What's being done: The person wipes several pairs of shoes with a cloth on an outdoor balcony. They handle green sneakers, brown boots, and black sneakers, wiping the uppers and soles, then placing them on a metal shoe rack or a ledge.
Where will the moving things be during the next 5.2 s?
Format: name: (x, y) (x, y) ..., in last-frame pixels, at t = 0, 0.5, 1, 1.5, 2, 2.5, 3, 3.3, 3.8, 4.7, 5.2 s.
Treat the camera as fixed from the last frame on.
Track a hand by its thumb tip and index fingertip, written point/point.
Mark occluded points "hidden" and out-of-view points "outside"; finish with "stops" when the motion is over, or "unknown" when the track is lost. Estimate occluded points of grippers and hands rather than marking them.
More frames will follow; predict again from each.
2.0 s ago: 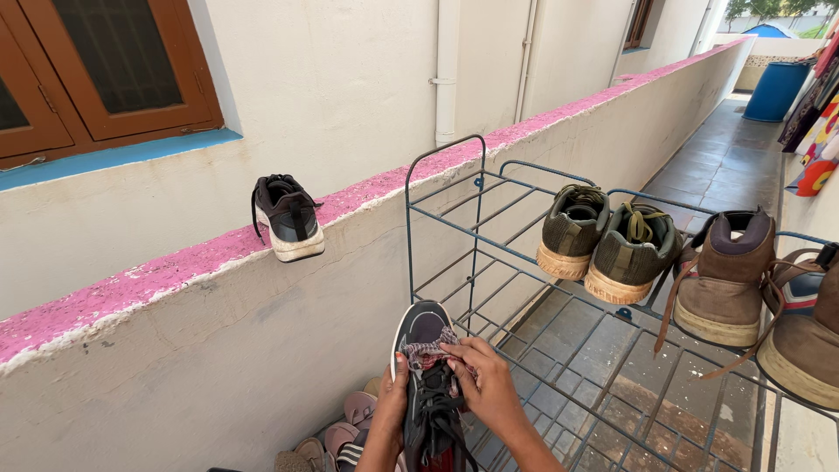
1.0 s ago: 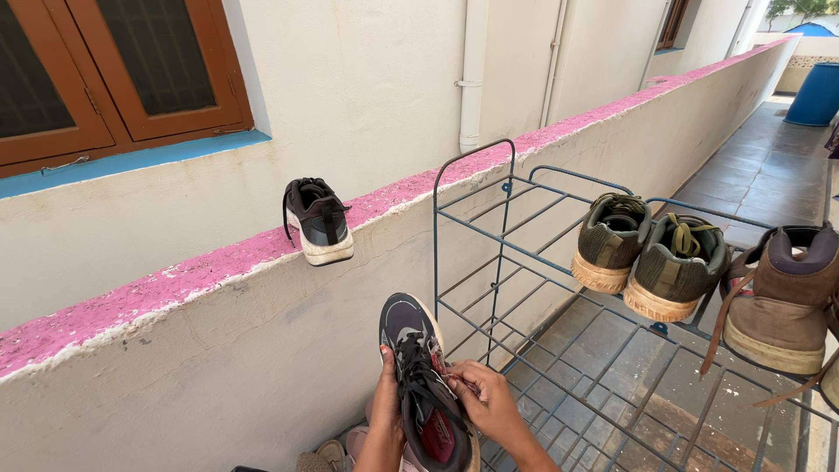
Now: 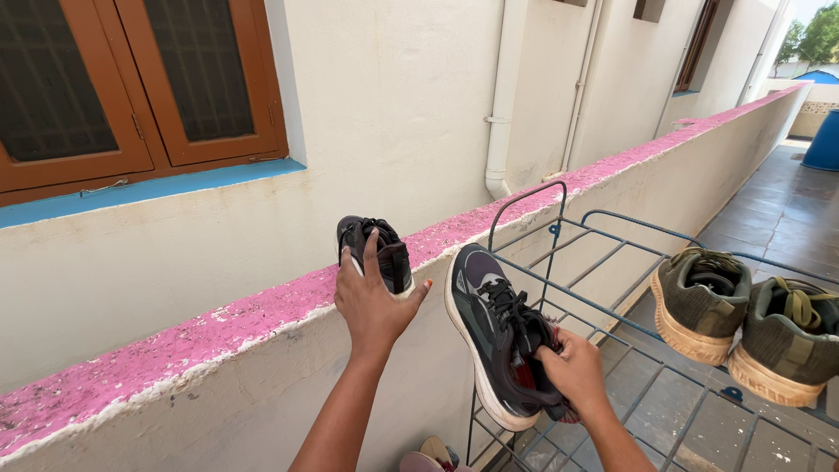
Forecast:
black sneaker with white sole: (498, 334) (451, 267) (392, 256) (385, 255) stops
black sneaker with white sole: (376, 252) (346, 263) (309, 282) (302, 284) (296, 253) (445, 335) (555, 422) (532, 447) outside (497, 434) (501, 426)
red checkered cloth: (561, 393) (508, 310) (443, 272) (448, 271) (468, 294) (531, 413) (553, 411) (564, 411) (579, 410) (521, 469) (519, 469)
left hand: (427, 285)/(375, 233) (362, 269)/(335, 256) (328, 284)/(302, 270) (321, 283)/(297, 275) (338, 312)/(308, 322) (475, 440)/(447, 445) outside/(541, 432) (529, 458)/(505, 447) (529, 457)/(515, 427) (486, 434)/(466, 414) (492, 422)/(472, 405)
right hand: (538, 347)/(541, 342) (485, 268)/(490, 266) (417, 234)/(418, 240) (424, 224)/(431, 243) (442, 250)/(448, 269) (500, 387)/(498, 347) (596, 461)/(596, 428) outside/(583, 460) (588, 400)/(602, 370) outside/(516, 458) (530, 465)/(522, 448)

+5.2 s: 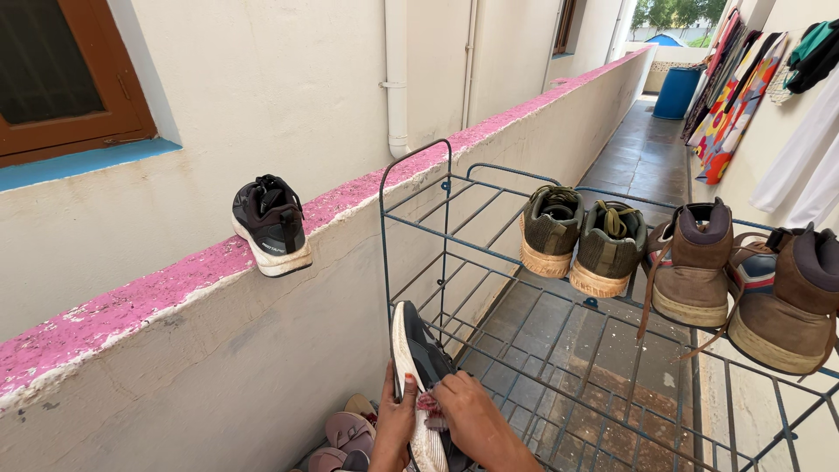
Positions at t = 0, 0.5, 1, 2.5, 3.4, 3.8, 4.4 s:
black sneaker with white sole: (422, 378) (430, 387) (429, 382) (435, 404) (414, 393) (443, 390) (446, 388)
red checkered cloth: (431, 409) (462, 404) (456, 380) (444, 352) (450, 405) (475, 360) (459, 342)
left hand: (410, 374)/(393, 364) (412, 377)/(398, 369) (437, 380)/(416, 374) (410, 378)/(434, 381) (382, 363)/(406, 369) (423, 365)/(412, 373) (432, 417)/(425, 398)
right hand: (441, 404)/(432, 390) (467, 386)/(465, 379) (451, 382)/(459, 371) (450, 353)/(447, 342) (450, 403)/(449, 404) (463, 381)/(468, 366) (468, 344)/(463, 330)

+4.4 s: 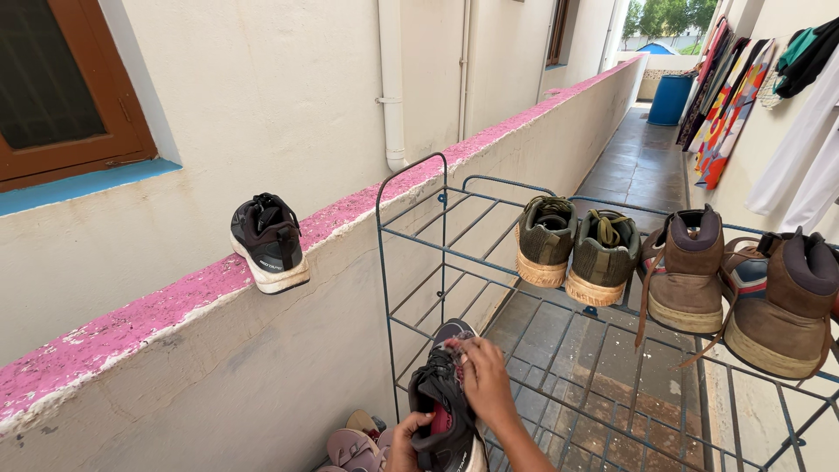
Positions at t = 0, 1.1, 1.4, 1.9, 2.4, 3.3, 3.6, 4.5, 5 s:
black sneaker with white sole: (444, 400) (446, 392) (425, 393) (422, 396) (413, 392) (404, 376) (410, 375) (413, 382) (421, 396)
red checkered cloth: (455, 353) (466, 355) (446, 384) (446, 392) (454, 389) (495, 414) (457, 372) (432, 393) (449, 409)
left hand: (431, 430)/(424, 410) (421, 411)/(422, 409) (411, 411)/(412, 411) (407, 414)/(409, 417) (415, 391)/(388, 384) (432, 390)/(373, 387) (424, 384)/(379, 380) (413, 391)/(390, 380) (404, 388)/(429, 394)
right hand: (464, 355)/(459, 340) (476, 360)/(471, 351) (456, 386)/(452, 378) (453, 401)/(455, 400) (433, 402)/(452, 380) (485, 370)/(493, 405) (464, 384)/(470, 358) (439, 401)/(434, 393) (451, 424)/(447, 411)

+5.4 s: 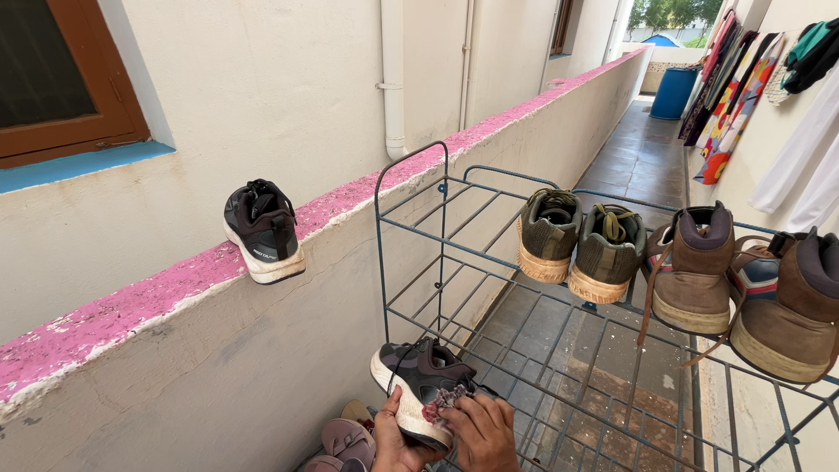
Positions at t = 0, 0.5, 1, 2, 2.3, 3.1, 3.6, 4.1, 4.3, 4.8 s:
black sneaker with white sole: (422, 389) (442, 394) (449, 384) (440, 379) (450, 386) (442, 383) (450, 386) (436, 390) stops
red checkered cloth: (446, 403) (487, 415) (464, 413) (444, 410) (467, 383) (464, 375) (472, 361) (461, 388) (483, 348) (475, 364)
left hand: (397, 381)/(428, 388) (412, 387)/(445, 385) (429, 412)/(439, 392) (422, 422)/(429, 397) (428, 424)/(437, 389) (422, 425)/(428, 394) (424, 430)/(433, 396) (416, 422)/(416, 404) (428, 424)/(429, 404) (422, 422)/(424, 398)
right hand: (456, 422)/(448, 408) (454, 410)/(466, 386) (457, 430)/(453, 409) (460, 418)/(448, 403) (474, 388)/(468, 373) (475, 384)/(471, 373) (479, 365)/(480, 359) (466, 391)/(468, 383) (488, 353)/(489, 349) (478, 367)/(480, 360)

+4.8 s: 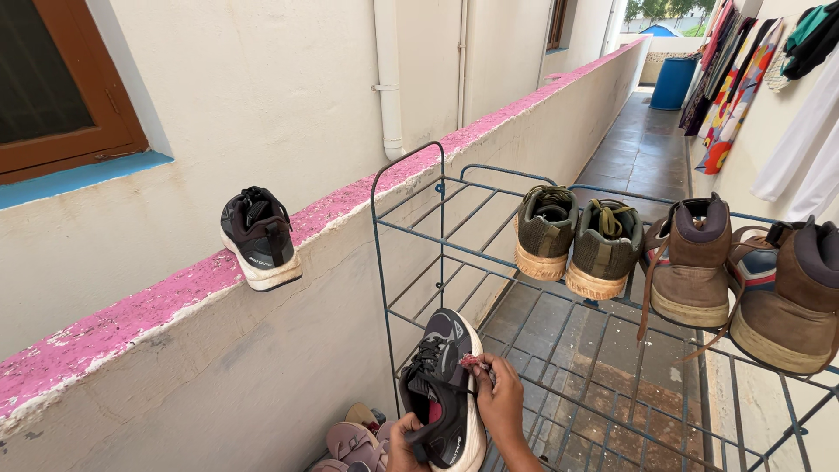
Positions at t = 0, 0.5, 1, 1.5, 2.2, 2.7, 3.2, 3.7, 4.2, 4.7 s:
black sneaker with white sole: (260, 237) (260, 237) (260, 237) (260, 237) (260, 237) (260, 237) (260, 237) (260, 237) (260, 237) (288, 223)
black sneaker with white sole: (442, 389) (426, 390) (444, 382) (429, 389) (426, 380) (424, 378) (414, 386) (415, 371) (437, 301) (449, 258)
red checkered cloth: (475, 364) (468, 412) (476, 401) (501, 398) (424, 398) (425, 394) (464, 422) (475, 420) (461, 380) (468, 310)
left hand: (423, 423)/(424, 400) (417, 421)/(419, 391) (435, 412)/(423, 376) (409, 399)/(415, 394) (422, 405)/(401, 383) (422, 403)/(401, 377) (401, 391)/(381, 383) (385, 370)/(389, 362) (324, 284)/(265, 226) (318, 253)/(278, 239)
right hand: (478, 367)/(480, 360) (472, 408)/(468, 402) (453, 404)/(470, 369) (481, 389)/(492, 377) (441, 403)/(432, 380) (445, 395)/(431, 376) (482, 427)/(466, 411) (438, 428)/(457, 391) (421, 378)/(442, 362) (436, 310)/(456, 290)

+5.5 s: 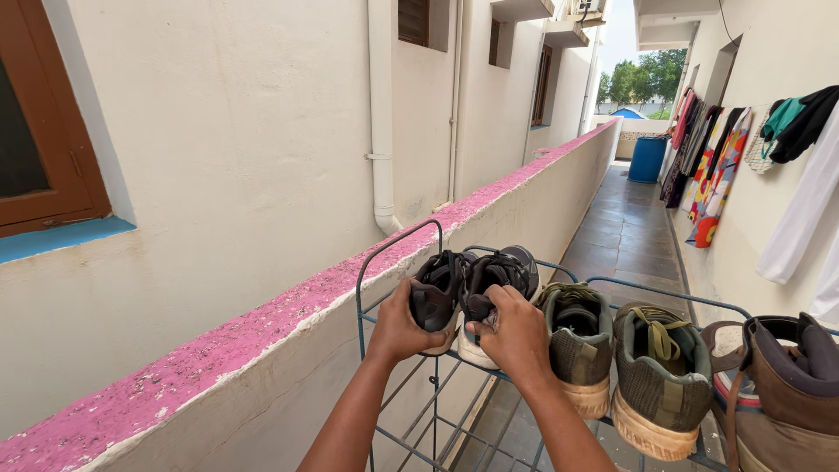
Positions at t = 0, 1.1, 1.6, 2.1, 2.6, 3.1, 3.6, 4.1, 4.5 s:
black sneaker with white sole: (438, 296) (461, 287) stops
black sneaker with white sole: (496, 295) (519, 292) stops
red checkered cloth: (488, 323) (487, 338) (466, 391) outside outside outside outside outside outside
left hand: (444, 331)/(425, 292) (429, 364)/(409, 289) (417, 428)/(409, 342) outside outside outside outside outside outside
right hand: (468, 324)/(484, 301) (473, 349)/(490, 293) (446, 395)/(465, 382) outside outside outside outside outside outside

